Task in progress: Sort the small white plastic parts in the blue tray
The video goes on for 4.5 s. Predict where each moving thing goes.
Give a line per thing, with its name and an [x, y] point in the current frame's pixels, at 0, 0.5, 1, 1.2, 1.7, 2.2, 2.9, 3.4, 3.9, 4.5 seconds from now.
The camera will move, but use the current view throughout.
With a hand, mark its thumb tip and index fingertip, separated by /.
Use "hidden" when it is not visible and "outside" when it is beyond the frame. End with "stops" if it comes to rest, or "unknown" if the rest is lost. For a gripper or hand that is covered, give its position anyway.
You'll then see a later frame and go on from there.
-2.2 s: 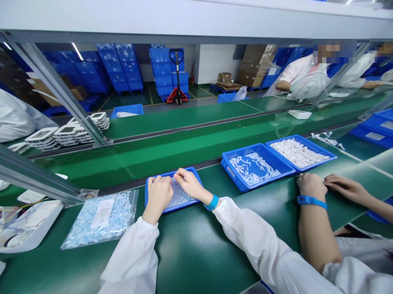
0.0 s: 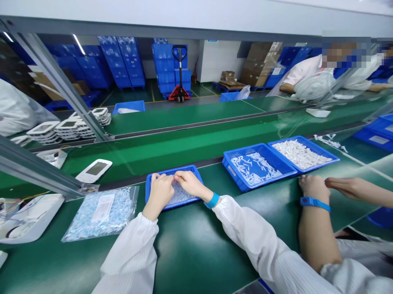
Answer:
small white plastic part: [174, 178] [175, 173] [248, 163] hidden hidden hidden hidden hidden hidden hidden
left hand: [169, 183]/[173, 185] [171, 179]/[173, 175] [168, 182]/[171, 182] [169, 182]/[171, 183] [127, 159]/[139, 164] [169, 184]/[172, 182] [168, 183]/[170, 182] unknown
right hand: [176, 177]/[176, 183] [180, 171]/[179, 177] [250, 162]/[249, 161] [231, 160]/[229, 159] [190, 180]/[188, 181] [183, 175]/[184, 181] [175, 185]/[174, 189] [174, 184]/[174, 186] [177, 175]/[173, 171] [177, 177]/[174, 178]

